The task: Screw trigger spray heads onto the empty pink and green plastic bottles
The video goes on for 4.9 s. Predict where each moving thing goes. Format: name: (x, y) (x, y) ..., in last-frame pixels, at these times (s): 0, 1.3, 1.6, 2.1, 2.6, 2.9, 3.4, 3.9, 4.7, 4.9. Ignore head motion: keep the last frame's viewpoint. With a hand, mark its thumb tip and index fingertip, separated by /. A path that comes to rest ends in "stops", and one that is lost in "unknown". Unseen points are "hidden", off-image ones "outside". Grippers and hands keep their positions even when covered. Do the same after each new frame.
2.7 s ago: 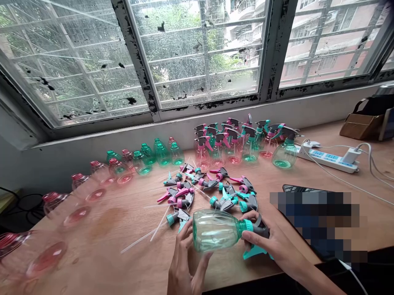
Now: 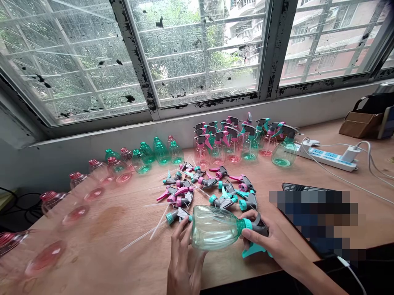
left hand: (201, 246)/(195, 224) (202, 247)/(196, 228) (198, 246)/(197, 228) (204, 248)/(198, 232) (209, 252)/(198, 231) (201, 246)/(198, 230) (204, 247)/(200, 233) (210, 250)/(199, 230) (205, 247)/(198, 227) (209, 250)/(196, 227)

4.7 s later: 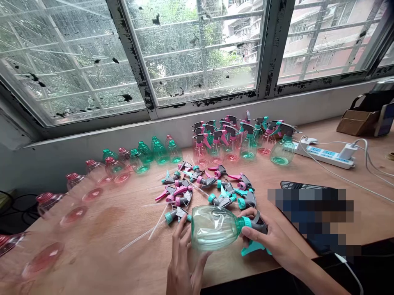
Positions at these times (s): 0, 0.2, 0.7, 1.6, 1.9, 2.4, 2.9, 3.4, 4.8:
green plastic bottle: (215, 228) (214, 230) (215, 227) (215, 225) (214, 228) (216, 226) (215, 228) (213, 229) (218, 238)
teal and grey trigger spray head: (255, 229) (255, 229) (255, 229) (255, 229) (254, 230) (255, 228) (255, 228) (254, 232) (259, 241)
left hand: (203, 246)/(197, 226) (207, 249)/(194, 227) (204, 248)/(196, 227) (200, 245)/(195, 227) (207, 250)/(196, 230) (204, 248)/(198, 228) (204, 246)/(199, 228) (208, 251)/(195, 226) (204, 256)/(196, 232)
right hand: (241, 227)/(240, 221) (241, 227)/(240, 221) (241, 227)/(240, 221) (240, 225)/(240, 221) (240, 228)/(240, 223) (241, 223)/(240, 219) (241, 224)/(241, 221) (240, 229)/(243, 229) (245, 228)/(249, 245)

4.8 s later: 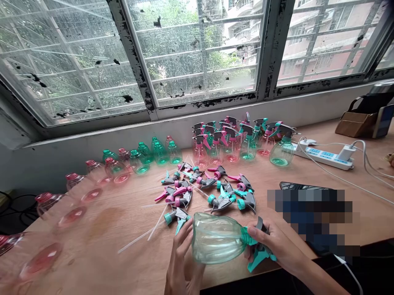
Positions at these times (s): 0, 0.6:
left hand: (204, 257)/(196, 233) (214, 268)/(194, 231)
right hand: (245, 229)/(249, 246) (242, 238)/(242, 238)

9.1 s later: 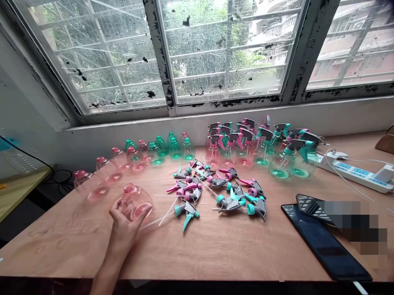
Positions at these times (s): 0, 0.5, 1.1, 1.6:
pink plastic bottle: (136, 204) (151, 214) (199, 232) (202, 234)
pink and grey trigger spray head: (215, 181) (215, 180) (260, 194) (327, 272)
left hand: (149, 205)/(123, 196) (161, 221)/(146, 197) (205, 246)/(192, 213) (207, 253)/(182, 206)

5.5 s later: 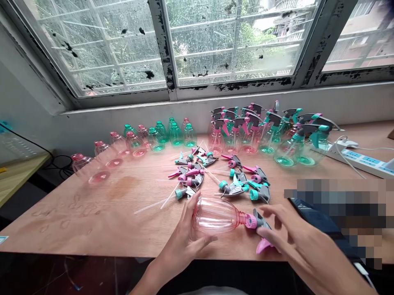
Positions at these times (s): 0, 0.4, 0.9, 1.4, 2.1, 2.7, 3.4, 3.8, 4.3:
pink plastic bottle: (217, 216) (215, 215) (215, 216) (214, 218) (218, 218) (217, 219) (217, 222) (219, 223) (220, 224)
left hand: (215, 235)/(201, 192) (213, 230)/(198, 191) (212, 233)/(196, 191) (208, 235)/(196, 194) (208, 236)/(195, 192) (209, 240)/(193, 193) (211, 247)/(197, 195) stops
right hand: (265, 234)/(263, 221) (244, 219)/(247, 204) (244, 219)/(244, 221) (241, 225)/(242, 225) (247, 222)/(246, 219) (244, 224)/(245, 222) (245, 226)/(245, 223) (246, 224)/(245, 222) (247, 223)/(246, 220)

